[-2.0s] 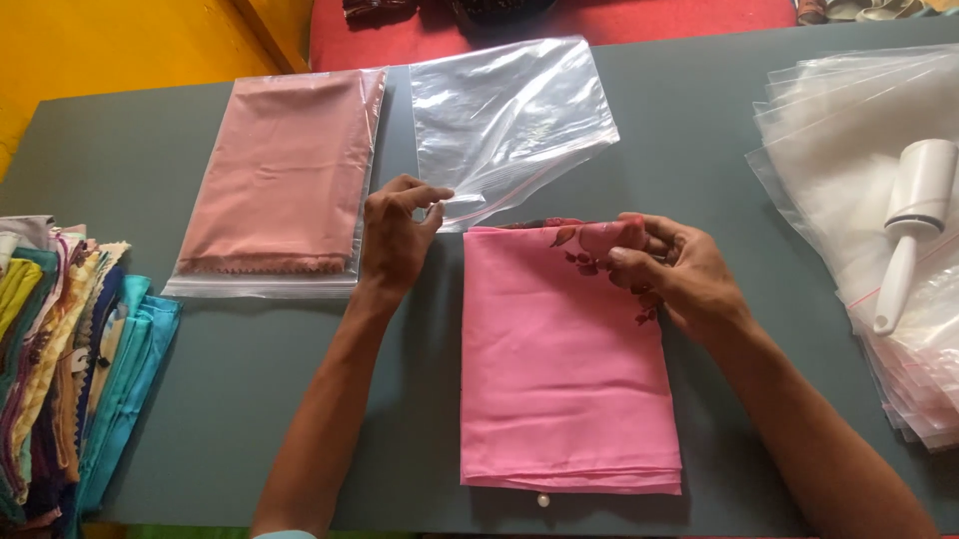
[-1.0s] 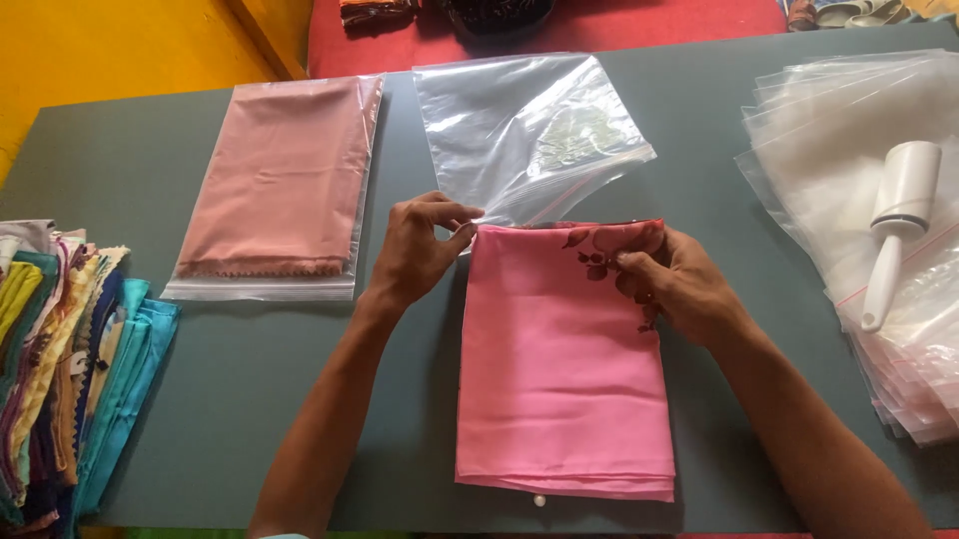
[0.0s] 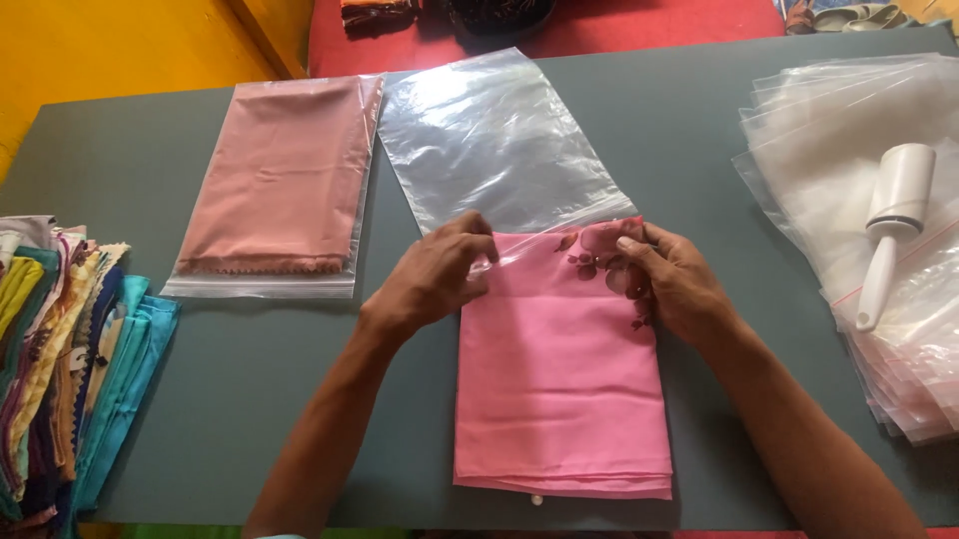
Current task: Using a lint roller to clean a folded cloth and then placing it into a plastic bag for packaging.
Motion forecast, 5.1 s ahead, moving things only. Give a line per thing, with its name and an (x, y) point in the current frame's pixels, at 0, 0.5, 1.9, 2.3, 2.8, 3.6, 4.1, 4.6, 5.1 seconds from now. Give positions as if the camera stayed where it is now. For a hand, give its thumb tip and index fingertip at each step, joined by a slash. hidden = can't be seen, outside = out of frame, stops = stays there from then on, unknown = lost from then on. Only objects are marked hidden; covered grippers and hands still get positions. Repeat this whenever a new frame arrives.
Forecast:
clear plastic zip bag: (502, 159) (507, 154) (524, 161) (528, 159) (527, 156) (529, 155) (538, 154) (559, 159) (562, 162)
left hand: (481, 279)/(492, 271) (537, 252)/(552, 234) (569, 258)/(572, 254) (565, 267)/(571, 267) (587, 258)/(593, 228) (594, 251)/(585, 248) (603, 261)/(602, 261) (606, 272)/(606, 275) (585, 262)/(589, 271)
right hand: (615, 238)/(618, 249) (612, 278)/(608, 249) (622, 242)/(655, 221) (619, 247)/(652, 215) (640, 239)/(653, 217) (612, 251)/(649, 231) (623, 243)/(662, 222) (614, 259)/(647, 211) (625, 253)/(634, 226)

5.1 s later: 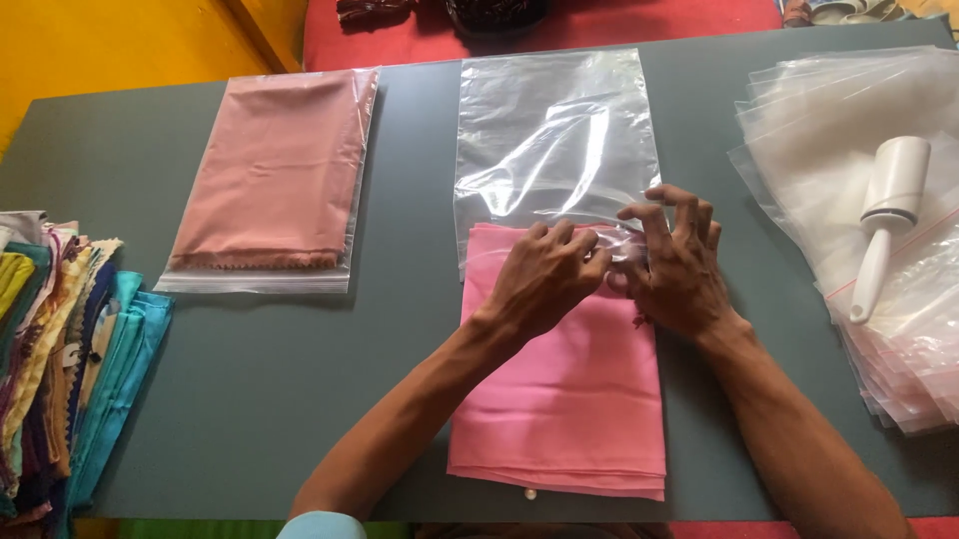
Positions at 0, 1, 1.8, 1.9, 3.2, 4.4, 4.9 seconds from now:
folded pink floral cloth: (557, 361) (555, 362) (548, 410) (548, 404) (545, 362) (530, 282) (546, 306)
clear plastic zip bag: (556, 154) (572, 161) (545, 222) (528, 204) (515, 185) (500, 172) (531, 193)
left hand: (579, 255)/(584, 264) (466, 250)/(462, 224) (452, 330)/(456, 305) (464, 324)/(459, 296) (519, 310)/(550, 292) (521, 299)/(550, 279) (530, 320)/(556, 300)
right hand: (619, 246)/(628, 219) (670, 265)/(693, 264) (668, 323)/(689, 309) (660, 296)/(677, 287) (524, 396)/(524, 317) (491, 342)/(512, 304) (520, 380)/(536, 322)

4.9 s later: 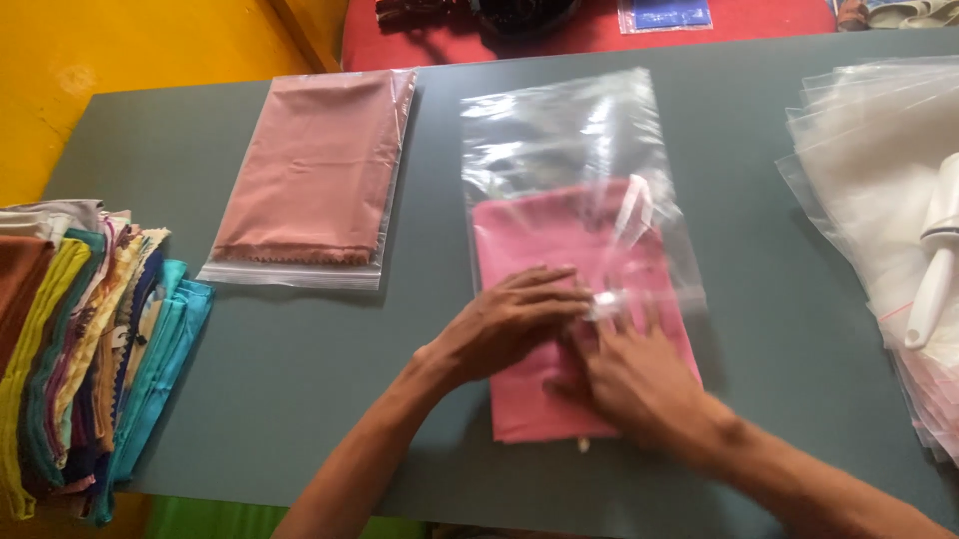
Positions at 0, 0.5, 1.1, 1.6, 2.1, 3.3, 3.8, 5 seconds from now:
folded pink floral cloth: (578, 311) (581, 313) (574, 282) (569, 278) (566, 263) (586, 224) (570, 225) (573, 267)
clear plastic zip bag: (571, 196) (577, 197) (559, 181) (552, 182) (542, 173) (570, 153) (559, 150) (570, 199)
left hand: (564, 325)/(592, 307) (574, 361)/(600, 305) (583, 344)/(603, 289) (569, 319)/(590, 277) (549, 308)/(592, 272) (519, 293)/(560, 259) (489, 275)/(520, 249) (558, 302)/(587, 291)
right hand: (550, 385)/(568, 327) (548, 378)/(545, 321) (554, 348)/(576, 329) (575, 336)/(578, 301) (546, 356)/(561, 294) (546, 291)/(563, 239) (656, 271)/(653, 245) (557, 369)/(564, 313)

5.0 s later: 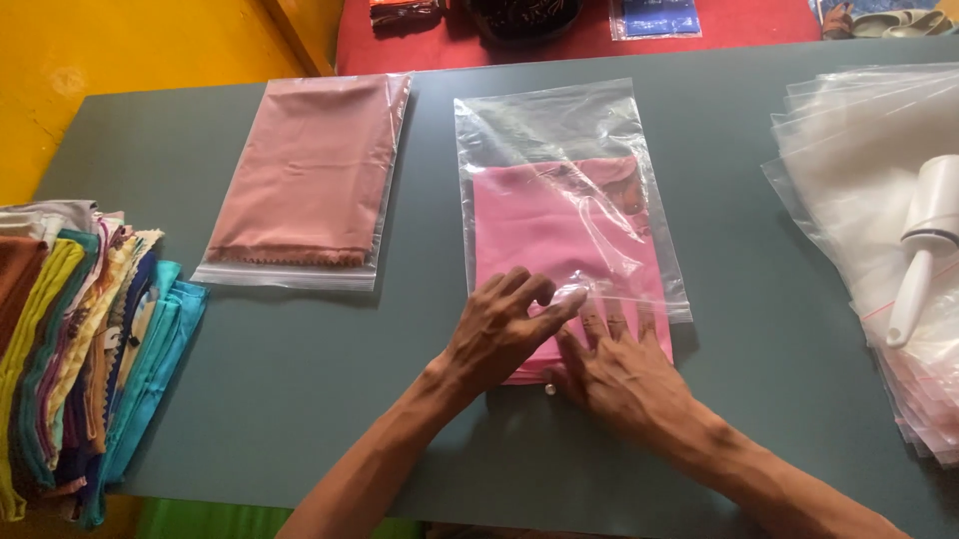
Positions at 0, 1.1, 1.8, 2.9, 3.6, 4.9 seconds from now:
folded pink floral cloth: (566, 269) (547, 207) (548, 173) (545, 178) (550, 169) (556, 177)
clear plastic zip bag: (563, 202) (549, 185) (553, 187) (548, 190) (551, 176) (558, 184)
left hand: (551, 303)/(580, 292) (541, 296)/(570, 278) (515, 313)/(525, 274) (491, 332)/(489, 293) (448, 273)/(452, 283) (472, 281)/(456, 300)
right hand: (550, 369)/(558, 314) (508, 346)/(543, 299) (540, 320)/(540, 269) (664, 298)/(640, 291) (683, 268)/(676, 285) (672, 281)/(655, 293)

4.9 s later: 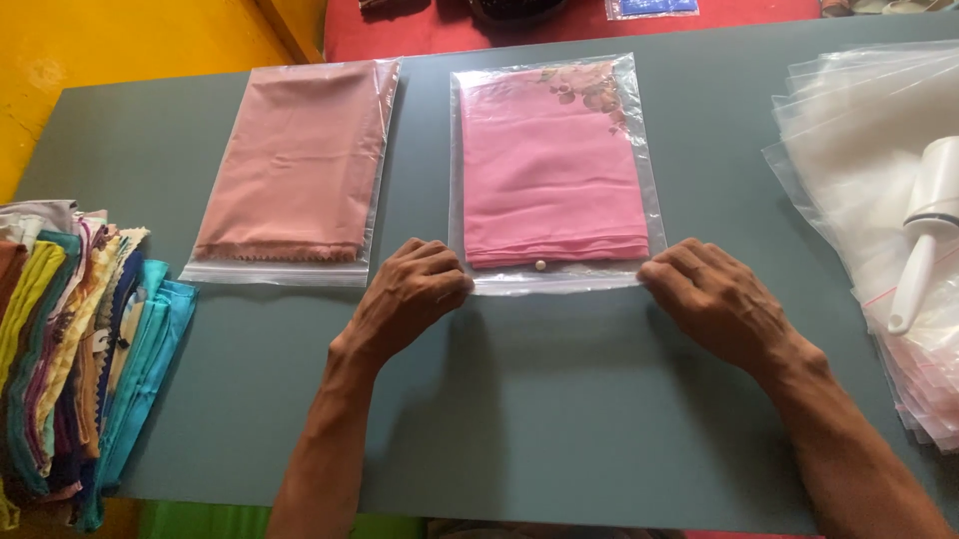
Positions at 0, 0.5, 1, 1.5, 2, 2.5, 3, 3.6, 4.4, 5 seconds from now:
folded pink floral cloth: (550, 166) (554, 169) (557, 175) (551, 261) (560, 282) (560, 279) (558, 278) (564, 299) (539, 249) (537, 294)
clear plastic zip bag: (553, 174) (557, 182) (558, 184) (556, 287) (564, 304) (560, 302) (561, 291) (567, 305) (542, 262) (538, 303)
left hand: (466, 275)/(450, 296) (481, 303)/(484, 300) (487, 299)/(482, 306) (461, 272)/(433, 296) (470, 264)/(464, 249) (466, 282)/(477, 239) (444, 278)/(454, 283) (450, 251)/(471, 241) (437, 227)/(429, 201) (468, 248)/(463, 224)
right hand: (671, 271)/(654, 284) (627, 301)/(625, 296) (633, 288)/(627, 288) (676, 252)/(681, 264) (649, 268)/(645, 248) (654, 278)/(640, 254) (677, 266)/(675, 279) (689, 242)/(670, 227) (701, 234)/(684, 221) (684, 236)/(680, 240)

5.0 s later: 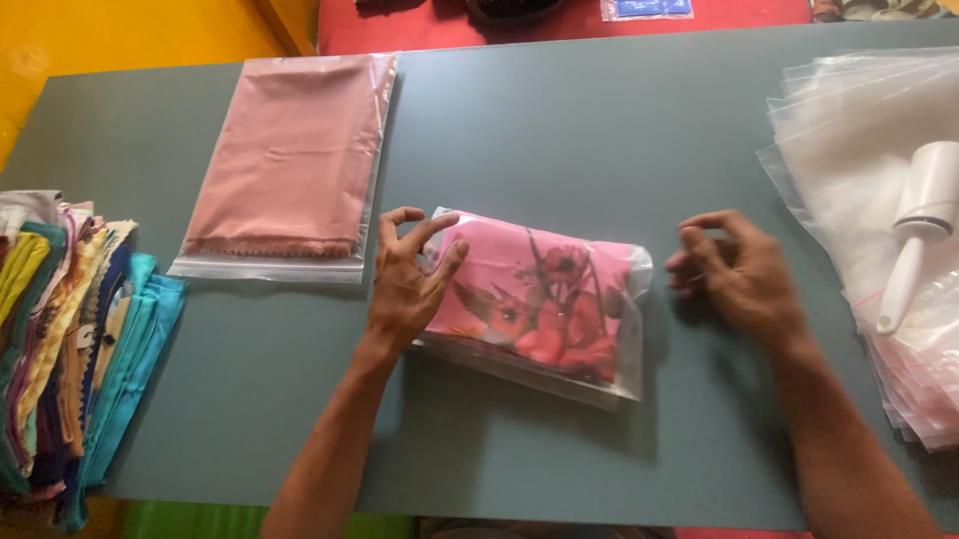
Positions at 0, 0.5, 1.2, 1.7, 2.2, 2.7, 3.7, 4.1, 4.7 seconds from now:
folded pink floral cloth: (532, 293) (559, 299) (546, 301) (540, 296) (539, 297) (539, 297) (567, 410) (565, 427) (575, 326)
clear plastic zip bag: (533, 302) (560, 311) (548, 311) (537, 308) (536, 309) (536, 309) (572, 428) (569, 436) (582, 344)
left hand: (463, 247)/(458, 223) (460, 242)/(468, 231) (467, 241)/(467, 217) (534, 299)/(537, 236) (533, 301)/(537, 241) (533, 304)/(537, 242) (425, 219)/(472, 237) (429, 219)/(468, 238) (400, 209)/(436, 205)
right hand: (679, 237)/(674, 241) (666, 246)/(679, 227) (634, 282)/(635, 254) (561, 360)/(551, 273) (558, 354)/(547, 275) (556, 355)/(545, 276) (652, 321)/(631, 321) (655, 496)/(644, 451) (733, 207)/(712, 216)

